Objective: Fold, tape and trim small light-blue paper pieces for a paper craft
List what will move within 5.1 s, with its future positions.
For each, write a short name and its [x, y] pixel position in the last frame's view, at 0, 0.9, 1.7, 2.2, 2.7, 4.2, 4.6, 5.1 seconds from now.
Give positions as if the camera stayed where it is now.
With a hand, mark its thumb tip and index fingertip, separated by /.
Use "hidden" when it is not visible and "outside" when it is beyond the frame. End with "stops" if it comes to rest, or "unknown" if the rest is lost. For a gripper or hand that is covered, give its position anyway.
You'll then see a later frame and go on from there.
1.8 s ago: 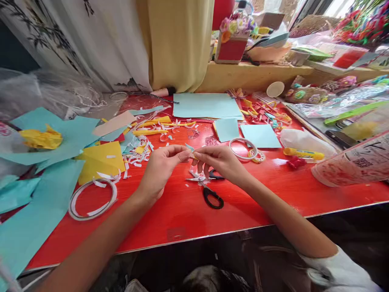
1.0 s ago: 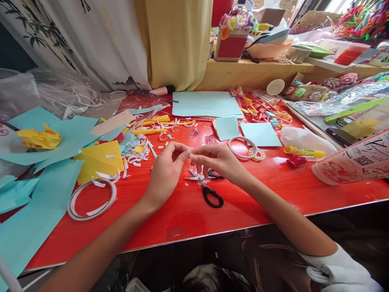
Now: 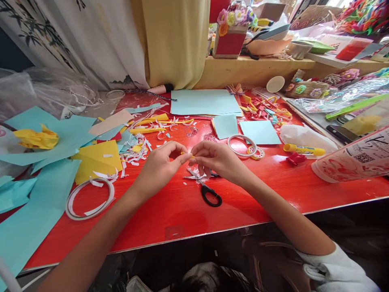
light-blue paper blade with yellow handle: [187, 153] [194, 152] [194, 152] [205, 128] [196, 132] [204, 133] [201, 131] [197, 133]
left hand: [191, 155]/[187, 158] [184, 158]/[191, 151] [185, 157]/[192, 152] [170, 149]/[169, 148] [192, 153]/[193, 140] [189, 157]/[193, 154] [188, 157]/[191, 152] [189, 157]/[186, 146]
right hand: [192, 160]/[191, 157] [196, 159]/[188, 158] [198, 155]/[192, 161] [200, 150]/[192, 151] [203, 152]/[187, 146] [199, 149]/[192, 150] [199, 147]/[189, 143] [196, 149]/[186, 150]

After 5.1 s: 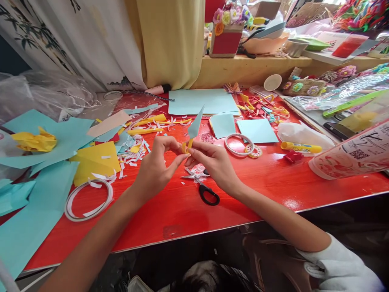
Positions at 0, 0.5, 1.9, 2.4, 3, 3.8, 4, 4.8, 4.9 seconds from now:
light-blue paper blade with yellow handle: [193, 133] [189, 132] [185, 124] [180, 134] [179, 139] [182, 133] [181, 134] [169, 135] [170, 134]
left hand: [185, 158]/[182, 146] [186, 159]/[190, 155] [184, 154]/[184, 147] [185, 156]/[186, 154] [183, 158]/[188, 155] [187, 155]/[179, 144] [187, 157]/[186, 148] [185, 158]/[183, 152] [185, 158]/[184, 153]
right hand: [192, 149]/[182, 150] [192, 150]/[182, 150] [193, 148]/[183, 147] [190, 151]/[180, 146] [187, 156]/[177, 153] [191, 151]/[185, 153] stops

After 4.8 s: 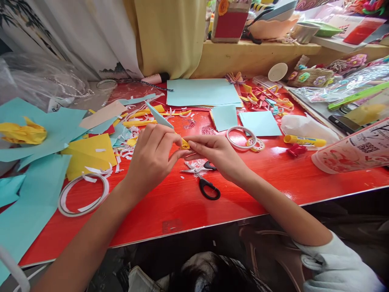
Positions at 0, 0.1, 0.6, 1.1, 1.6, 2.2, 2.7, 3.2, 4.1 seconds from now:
light-blue paper blade with yellow handle: [167, 125] [168, 124] [169, 126] [177, 127] [178, 128] [177, 125] [177, 128] [182, 124] [191, 129]
left hand: [184, 151]/[182, 144] [185, 151]/[183, 145] [181, 150]/[182, 144] [185, 150]/[176, 139] [188, 147]/[184, 147] [183, 141]/[181, 141] [185, 144]/[181, 151] [185, 144]/[184, 142] [185, 149]/[188, 149]
right hand: [190, 143]/[178, 137] [190, 143]/[179, 138] [188, 146]/[178, 144] [190, 145]/[185, 148] [188, 147]/[183, 150] [188, 144]/[182, 150] [185, 149]/[182, 152] [187, 146]/[185, 148] [192, 151]/[189, 154]

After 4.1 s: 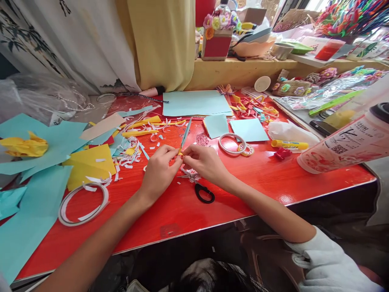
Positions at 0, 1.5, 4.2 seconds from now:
light-blue paper blade with yellow handle: [185, 138] [180, 138] [139, 149]
right hand: [186, 158]/[184, 161] [186, 154]/[184, 157] [226, 114]/[223, 111]

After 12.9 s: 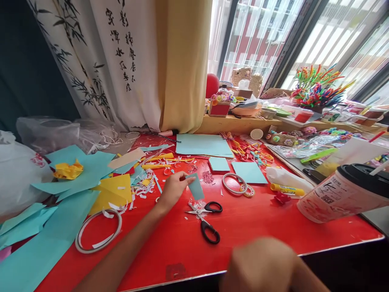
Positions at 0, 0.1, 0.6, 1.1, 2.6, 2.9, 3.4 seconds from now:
small light-blue paper sheet: [196, 187] [194, 185] [192, 182] [192, 177] [196, 184] [195, 183] [199, 188]
left hand: [195, 177]/[190, 183] [193, 175]/[188, 181] [191, 172]/[184, 181] [195, 175]/[189, 183] [194, 177]/[191, 182] [192, 174]/[190, 179] [199, 183]/[194, 189]
right hand: [225, 268]/[214, 264] [213, 218]/[205, 221] [193, 182]/[195, 188] [193, 182]/[194, 187] [198, 184]/[201, 188] [197, 183]/[200, 188] [200, 177]/[199, 178]

